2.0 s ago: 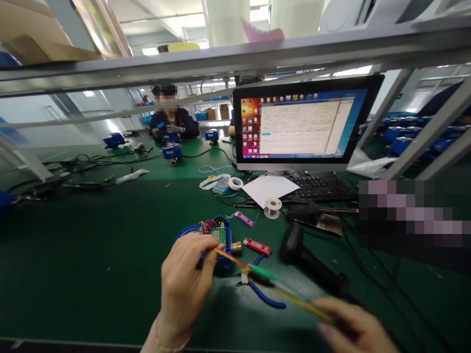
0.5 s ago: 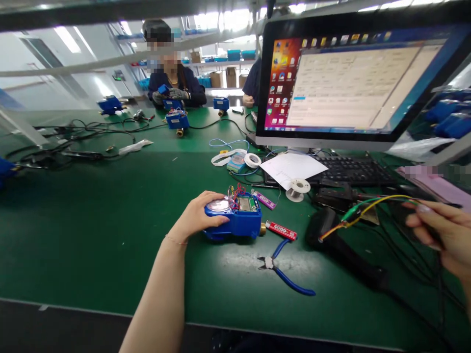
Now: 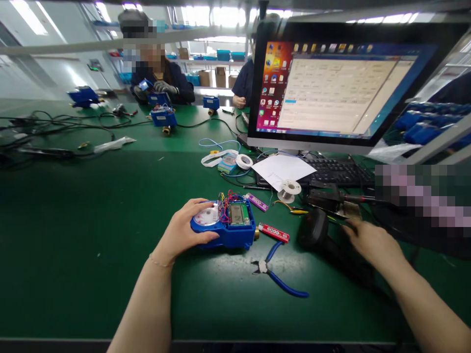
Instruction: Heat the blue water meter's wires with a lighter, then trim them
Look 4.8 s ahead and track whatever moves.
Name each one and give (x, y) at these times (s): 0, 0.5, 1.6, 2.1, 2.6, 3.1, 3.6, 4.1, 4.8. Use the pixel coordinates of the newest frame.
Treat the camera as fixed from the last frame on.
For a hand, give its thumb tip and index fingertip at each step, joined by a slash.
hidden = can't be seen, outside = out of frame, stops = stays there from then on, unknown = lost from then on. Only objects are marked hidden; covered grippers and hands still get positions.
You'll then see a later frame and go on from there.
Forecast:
blue-handled wire cutters: (275, 272) (275, 272) (265, 217) (262, 220) (263, 224) (264, 227) (267, 228) (263, 227) (263, 226)
yellow, green and black test lead bundle: (324, 215) (299, 211) (299, 211) (299, 211) (299, 211) (299, 211) hidden hidden hidden
left hand: (219, 234)/(214, 207) (217, 228)/(211, 204) (217, 235)/(210, 207) (217, 241)/(209, 209) (216, 245)/(209, 212) (216, 246)/(208, 212) (216, 246)/(209, 212) (215, 247)/(208, 213) (216, 243)/(209, 212)
right hand: (345, 222)/(344, 222) (307, 309)/(269, 256) (279, 222)/(267, 204) (277, 223)/(263, 205) (271, 225)/(273, 232) (275, 227)/(261, 210) (279, 229)/(267, 214) (278, 228)/(276, 239) (277, 227)/(264, 212)

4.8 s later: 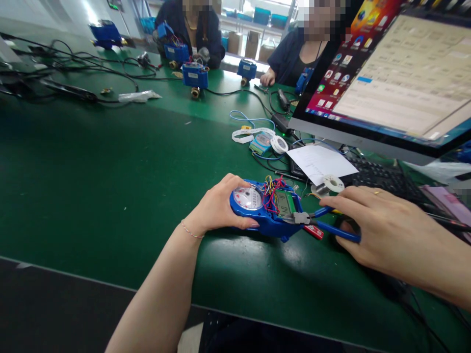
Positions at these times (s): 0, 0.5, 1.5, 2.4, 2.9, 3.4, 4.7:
right hand: (337, 224)/(320, 204) (336, 223)/(319, 205) (352, 223)/(330, 216) (335, 220)/(319, 205) (342, 218)/(325, 207) (333, 217)/(317, 206) (341, 215)/(325, 211)

